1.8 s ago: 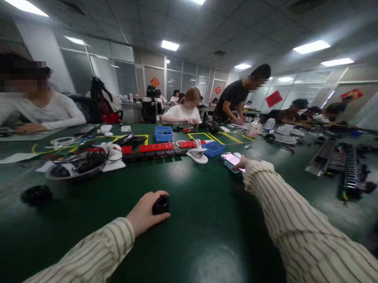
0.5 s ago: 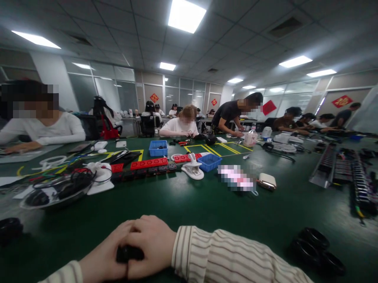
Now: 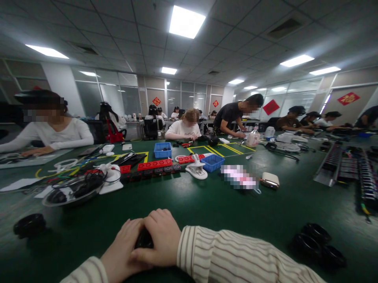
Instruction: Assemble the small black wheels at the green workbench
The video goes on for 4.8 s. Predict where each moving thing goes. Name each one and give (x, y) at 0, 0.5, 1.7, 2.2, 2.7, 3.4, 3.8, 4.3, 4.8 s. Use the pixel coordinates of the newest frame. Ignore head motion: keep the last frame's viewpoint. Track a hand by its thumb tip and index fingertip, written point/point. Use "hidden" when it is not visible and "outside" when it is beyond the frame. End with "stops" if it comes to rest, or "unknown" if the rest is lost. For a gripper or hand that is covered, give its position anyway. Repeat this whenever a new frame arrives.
small black wheel: (144, 240) (142, 254) (140, 257) (141, 246) (143, 248) (141, 256) (144, 246) (141, 252) (137, 261)
left hand: (149, 257)/(151, 228) (141, 260)/(155, 230) (143, 267)/(156, 231) (144, 257)/(150, 238) (149, 264)/(152, 231) (144, 275)/(155, 235) (148, 259)/(152, 238) (145, 263)/(152, 232) (141, 265)/(154, 234)
right hand: (128, 260)/(144, 231) (137, 265)/(133, 255) (132, 275)/(128, 255) (133, 260)/(140, 241) (128, 267)/(139, 237) (133, 272)/(132, 252) (131, 259)/(142, 242) (129, 270)/(132, 243) (137, 269)/(128, 263)

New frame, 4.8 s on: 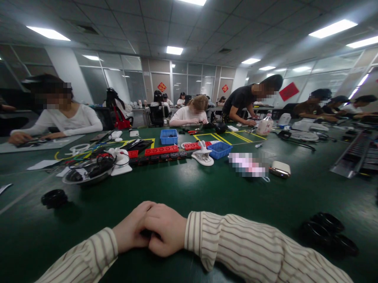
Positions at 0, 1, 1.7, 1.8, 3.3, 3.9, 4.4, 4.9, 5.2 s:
small black wheel: (146, 233) (150, 230) (146, 235) (146, 237) (152, 217) (153, 217) (153, 220) (156, 213) (156, 213)
left hand: (150, 237)/(162, 212) (153, 237)/(163, 212) (151, 240)/(164, 217) (151, 242)/(165, 216) (154, 235)/(157, 213) (159, 235)/(159, 208) (152, 230)/(159, 213) (160, 230)/(156, 208) (159, 227)/(156, 208)
right hand: (147, 240)/(139, 234) (139, 245)/(142, 226) (148, 243)/(138, 237) (148, 244)/(138, 238) (148, 227)/(149, 215) (141, 226)/(149, 211) (152, 224)/(144, 218) (145, 219)/(154, 200) (145, 220)/(155, 199)

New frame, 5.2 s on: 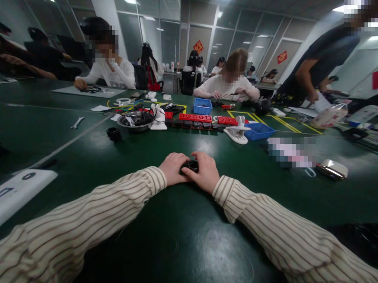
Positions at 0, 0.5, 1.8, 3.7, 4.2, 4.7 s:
right hand: (182, 169)/(191, 156) (184, 166)/(191, 162) (186, 173)/(185, 170) unknown

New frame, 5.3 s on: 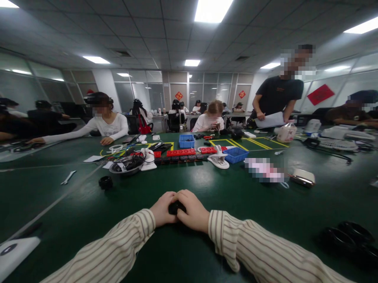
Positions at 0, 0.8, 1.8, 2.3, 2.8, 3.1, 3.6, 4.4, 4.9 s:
left hand: (178, 218)/(182, 203) (180, 218)/(182, 205) (180, 222)/(183, 203) (180, 219)/(181, 204) (180, 222)/(183, 202) (184, 226)/(178, 204) (179, 222)/(183, 211) (181, 221)/(182, 208) (184, 225)/(184, 201)

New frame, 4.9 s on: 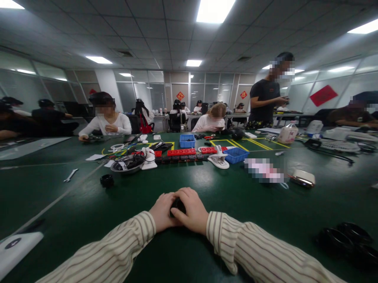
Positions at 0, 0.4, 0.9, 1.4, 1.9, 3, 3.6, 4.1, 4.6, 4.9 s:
small black wheel: (178, 208) (178, 209) (176, 209) (177, 208) (176, 211) (174, 200) (176, 195) (176, 197) (178, 194) (178, 192)
left hand: (183, 223)/(184, 200) (180, 219)/(180, 205) (180, 224)/(181, 200) (178, 218)/(179, 205) (178, 227)/(183, 202) (176, 210)/(181, 195) (178, 205)/(178, 195) (179, 211)/(183, 189) (181, 205)/(180, 195) (179, 202)/(182, 188)
right hand: (172, 211)/(173, 200) (176, 212)/(175, 206) (174, 212)/(173, 201) (174, 210)/(175, 205) (174, 213)/(171, 206) (170, 203)/(172, 196) (172, 197)/(175, 192) (174, 197)/(172, 191) (173, 194)/(176, 189) (181, 193)/(175, 190)

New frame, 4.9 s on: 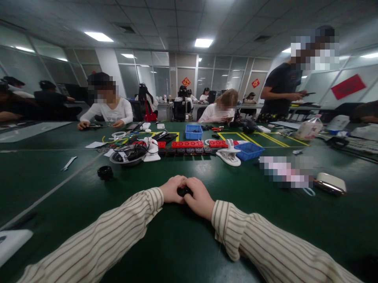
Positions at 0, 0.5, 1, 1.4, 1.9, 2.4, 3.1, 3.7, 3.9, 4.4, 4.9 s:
left hand: (185, 201)/(189, 186) (187, 198)/(188, 187) (182, 200)/(187, 191) (189, 204)/(187, 187) (184, 204)/(185, 195) (192, 203)/(185, 191) (188, 211)/(190, 186) (186, 208)/(188, 195) (184, 209)/(188, 195) (192, 206)/(187, 196) (186, 209)/(190, 195)
right hand: (187, 193)/(181, 189) (182, 189)/(186, 184) (186, 196)/(180, 189) (181, 191)/(187, 185) (189, 195)/(182, 194) (182, 192)/(188, 185) (186, 190)/(187, 183) (187, 199)/(179, 195) (189, 201)/(178, 197) (181, 195)/(187, 189) (190, 202)/(178, 200)

